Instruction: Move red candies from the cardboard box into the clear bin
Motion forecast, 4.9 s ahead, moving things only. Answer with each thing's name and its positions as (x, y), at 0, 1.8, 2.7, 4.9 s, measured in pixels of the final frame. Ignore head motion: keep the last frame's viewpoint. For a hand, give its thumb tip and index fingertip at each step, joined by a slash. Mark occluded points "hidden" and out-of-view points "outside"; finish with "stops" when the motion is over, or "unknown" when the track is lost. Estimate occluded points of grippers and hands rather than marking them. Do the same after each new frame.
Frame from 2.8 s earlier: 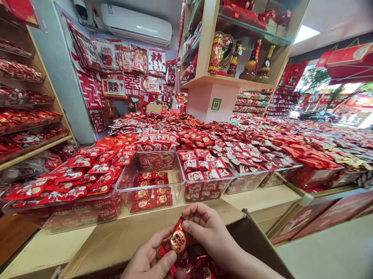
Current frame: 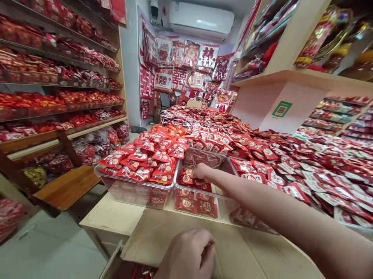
left hand: (209, 247)/(216, 250) (236, 267)/(239, 263) outside unknown
right hand: (189, 177)/(191, 177) outside outside/(245, 276) (208, 192)/(206, 184)

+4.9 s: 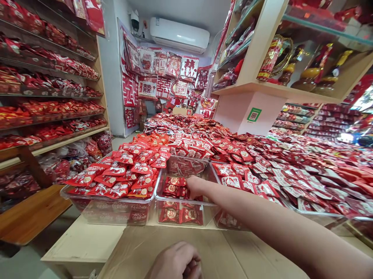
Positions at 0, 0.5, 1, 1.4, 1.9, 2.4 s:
right hand: (193, 201)/(192, 192) (194, 199)/(192, 195) (187, 195)/(184, 192) (187, 194)/(182, 194) (200, 200)/(194, 196) unknown

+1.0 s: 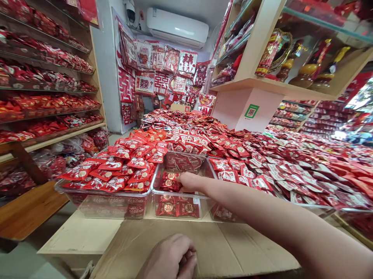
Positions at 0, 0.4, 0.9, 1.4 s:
right hand: (183, 190)/(181, 187) (184, 189)/(179, 189) (196, 195)/(191, 191) unknown

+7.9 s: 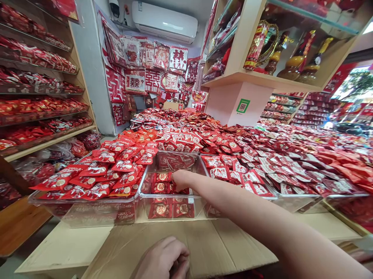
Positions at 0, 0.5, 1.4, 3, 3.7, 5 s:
red candy packet with gold emblem: hidden hidden hidden hidden (176, 242) (184, 180)
left hand: (181, 262)/(187, 265) (182, 262)/(188, 265) (183, 262)/(187, 266) (175, 235)/(195, 237) (176, 237)/(172, 211) (180, 249)/(185, 251)

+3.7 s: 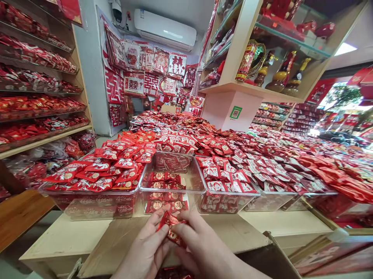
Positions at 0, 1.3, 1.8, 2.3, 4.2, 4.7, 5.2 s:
red candy packet with gold emblem: (172, 228) (180, 179) hidden hidden hidden hidden hidden
left hand: (171, 223)/(168, 203) (174, 236)/(179, 238) unknown
right hand: (179, 251)/(169, 233) (177, 173)/(176, 173) (180, 184)/(178, 182) (178, 197)/(177, 190) unknown

